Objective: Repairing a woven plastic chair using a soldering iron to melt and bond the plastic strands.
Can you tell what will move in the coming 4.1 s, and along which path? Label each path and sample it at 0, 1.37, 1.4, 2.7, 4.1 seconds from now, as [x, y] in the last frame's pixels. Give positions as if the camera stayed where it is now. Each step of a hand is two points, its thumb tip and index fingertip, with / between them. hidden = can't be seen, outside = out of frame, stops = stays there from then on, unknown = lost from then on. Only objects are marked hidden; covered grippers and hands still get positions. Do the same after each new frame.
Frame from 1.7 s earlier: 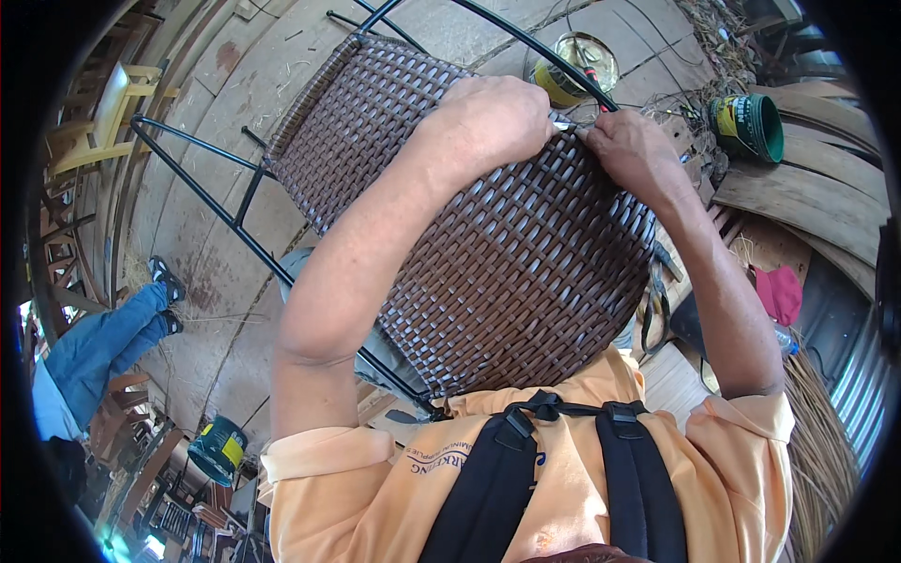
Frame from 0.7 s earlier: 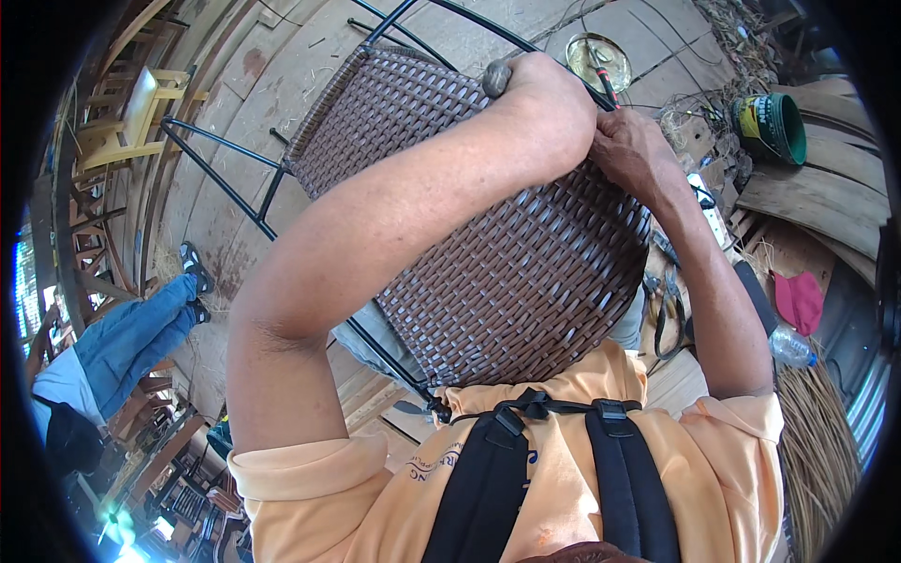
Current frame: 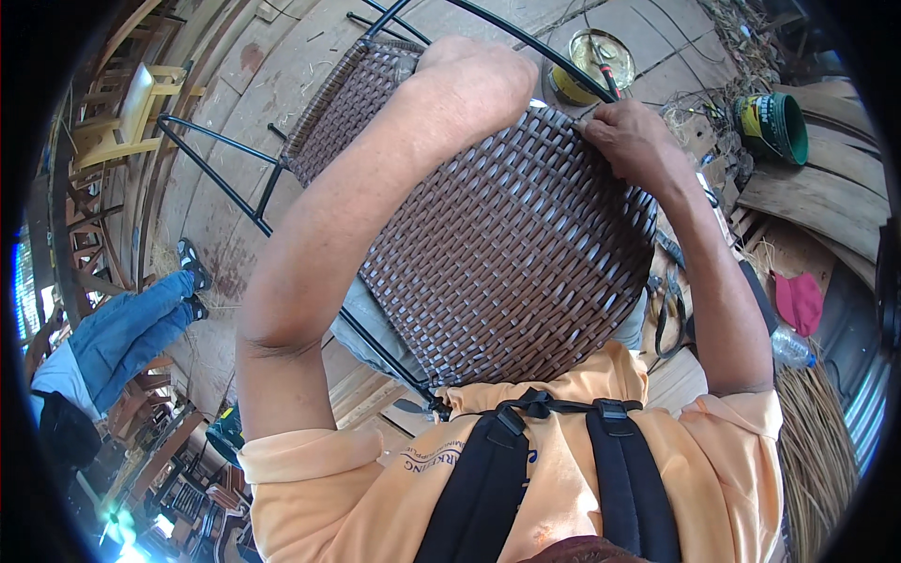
brown woven chair with black metal frame: [479, 225] [486, 223] [485, 223] [494, 207] [489, 232]
small knife with grey handle: [534, 103] [405, 285] [406, 306] [458, 344] [544, 106]
left hand: [516, 94]/[498, 90] [391, 304]/[399, 266] [390, 326]/[397, 285] [445, 364]/[423, 304] [536, 117]/[512, 116]
right hand: [589, 126]/[596, 138] [602, 110]/[614, 132] [603, 110]/[614, 131] [613, 111]/[621, 131] [601, 128]/[606, 140]

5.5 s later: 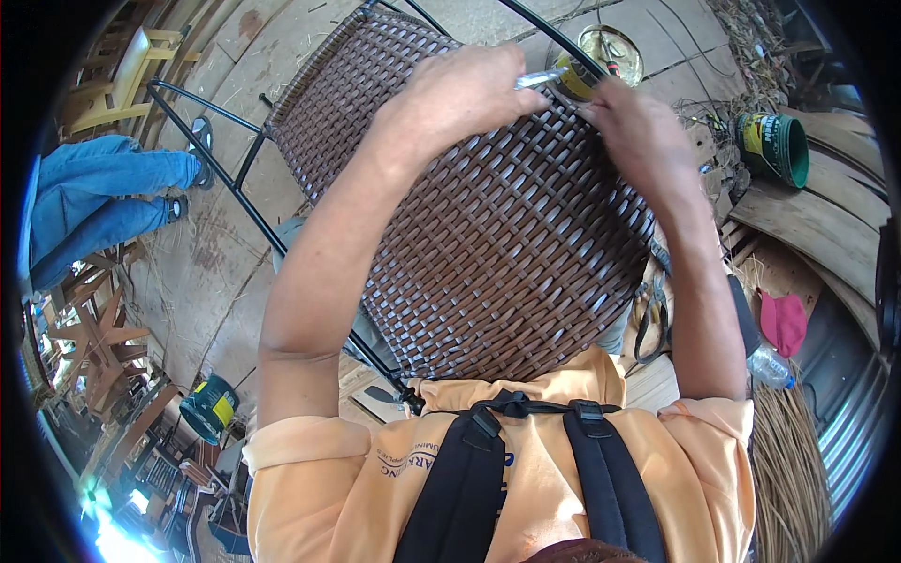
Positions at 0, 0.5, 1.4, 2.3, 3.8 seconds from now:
small knife with grey handle: [532, 80] [420, 5] hidden hidden [425, 34]
left hand: [535, 103]/[495, 85] [449, 11]/[430, 19] [515, 74]/[502, 71] [539, 98]/[519, 78] [512, 77]/[509, 78]
right hand: [583, 99]/[598, 100] [581, 115]/[588, 86] [650, 99]/[635, 100] [590, 99]/[594, 122] [595, 123]/[606, 136]

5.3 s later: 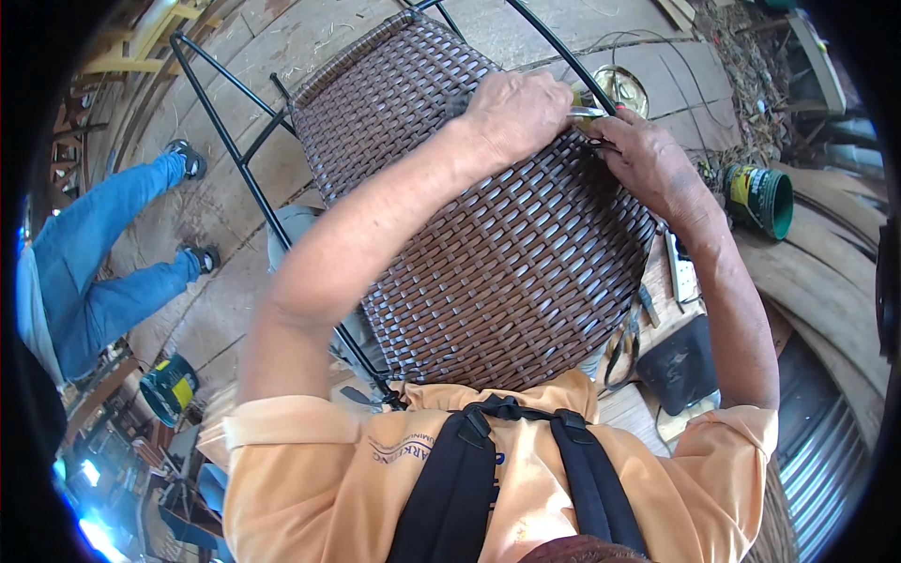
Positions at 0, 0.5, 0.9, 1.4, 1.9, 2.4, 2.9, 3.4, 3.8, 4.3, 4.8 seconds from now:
brown woven chair with black metal frame: [472, 232] [484, 219] [481, 227] [474, 227] [465, 207] [470, 212] [323, 288] [282, 262] [264, 203] [329, 191] [400, 232]
small knife with grey handle: [580, 113] [560, 104] [549, 68] [449, 137] [352, 225] [286, 301] hidden hidden hidden hidden hidden
left hand: [560, 110]/[550, 98] [552, 102]/[536, 89] [538, 73]/[516, 65] [499, 37]/[477, 32] [299, 262]/[294, 271] [310, 276]/[319, 291] [332, 290]/[346, 302] [317, 325]/[338, 320] [294, 334]/[317, 322] [217, 470]/[194, 406] outside
right hand: [610, 153]/[595, 129] [589, 145]/[593, 136] [583, 137]/[591, 136] [585, 139]/[600, 135] [718, 230]/[694, 194] [792, 239]/[761, 195] unknown

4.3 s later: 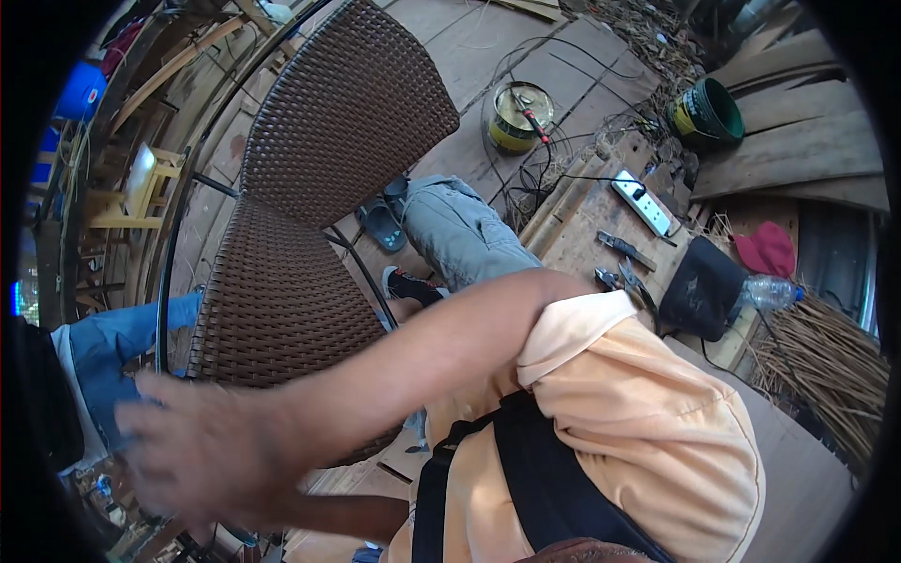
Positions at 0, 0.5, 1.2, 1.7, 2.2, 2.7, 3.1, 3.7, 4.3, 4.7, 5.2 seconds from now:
brown woven chair with black metal frame: [296, 232] [328, 226] [292, 261] [257, 297] [275, 324] [279, 307] [269, 323] [261, 346] stops
soldering iron with red and black handle: [532, 120] [532, 120] [542, 109] [551, 101] [474, 106] [419, 137] [369, 179] [286, 252] [284, 262] stops
left hand: [251, 480]/[234, 435] outside/[266, 497] [262, 478]/[247, 470] [228, 441]/[204, 426] [226, 399]/[207, 393] [216, 399]/[193, 373] [224, 404]/[191, 386] [242, 413]/[226, 402] stops
right hand: [200, 534]/[172, 487] [567, 274]/[565, 263] [540, 140]/[543, 138] [554, 118]/[556, 120] [477, 131]/[472, 126] [424, 169]/[418, 159] [382, 210]/[364, 179] [300, 265]/[271, 237] [299, 274]/[270, 252] [301, 272]/[270, 250] [293, 273]/[264, 254]

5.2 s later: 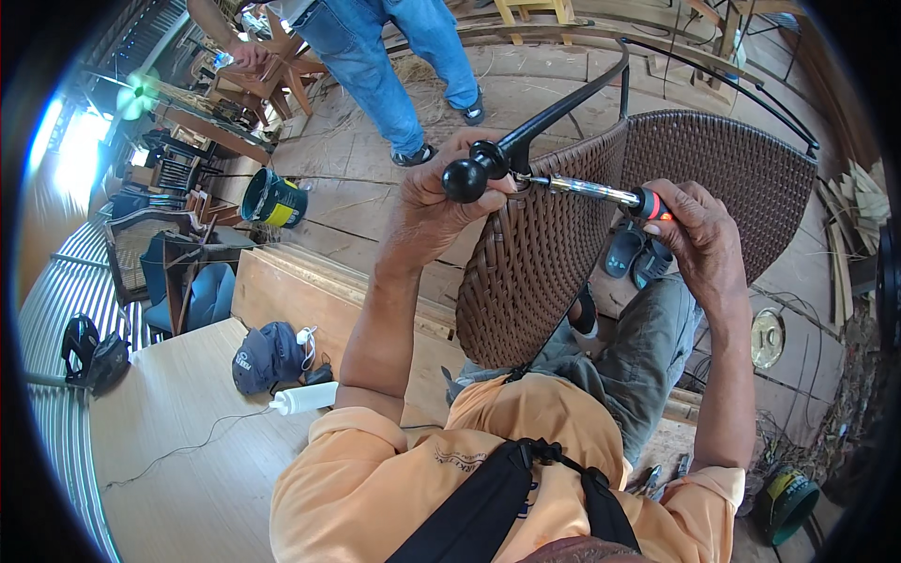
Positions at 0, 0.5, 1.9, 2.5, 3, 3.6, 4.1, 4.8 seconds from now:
soldering iron with red and black handle: [633, 200] [644, 199] [644, 204] [636, 206] [637, 210] [648, 213] [652, 213] [707, 186]
left hand: [502, 209]/[506, 184] [505, 210]/[507, 187] [504, 210]/[505, 185] [504, 213]/[502, 183] [502, 212]/[500, 179] [502, 209]/[501, 182] [507, 197]/[497, 164] [509, 188]/[515, 167]
right hand: [647, 224]/[648, 187] [655, 224]/[659, 186] [661, 229]/[660, 190] [648, 235]/[652, 196] [650, 235]/[655, 197] [672, 246]/[669, 204] [681, 248]/[676, 206] [641, 200]/[651, 185]

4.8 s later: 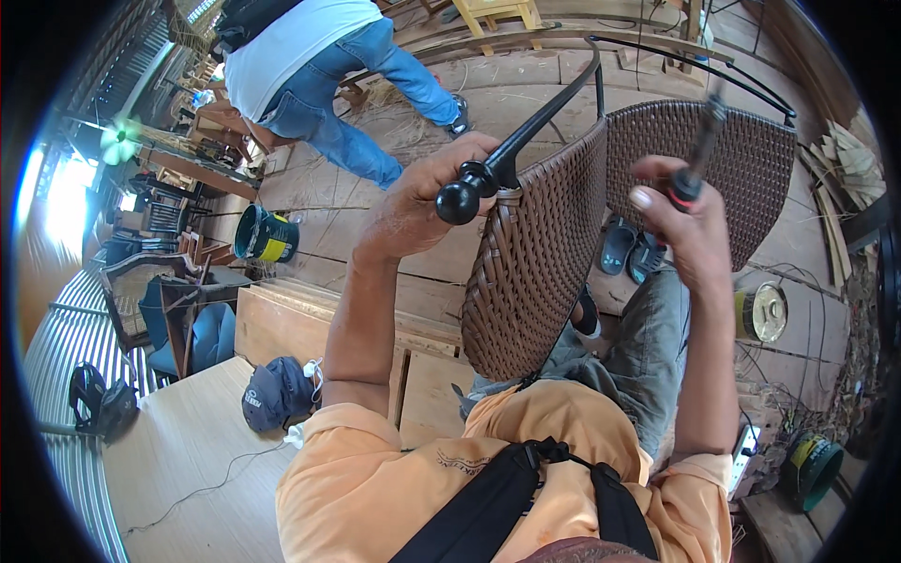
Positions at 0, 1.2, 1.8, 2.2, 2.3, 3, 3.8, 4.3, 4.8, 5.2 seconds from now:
brown woven chair with black metal frame: [580, 218] [526, 254] [524, 257] [521, 253] [522, 252] [571, 201] [571, 174] [561, 176] [560, 177] [555, 187]
soldering iron with red and black handle: [691, 175] [569, 155] [576, 156] [576, 159] [575, 164] [668, 171] [634, 194] [634, 185] [642, 180] [645, 153]
left hand: [499, 203]/[502, 182] [500, 198]/[552, 167] [504, 201]/[534, 196] [499, 201]/[528, 201] stops
right hand: [629, 198]/[637, 181] [513, 196]/[542, 156] [514, 197]/[555, 153] [515, 195]/[552, 156] [514, 197]/[553, 157] [604, 200]/[626, 161] [666, 200]/[644, 163] [669, 189]/[644, 161] [677, 182]/[651, 152] [593, 191]/[617, 183]

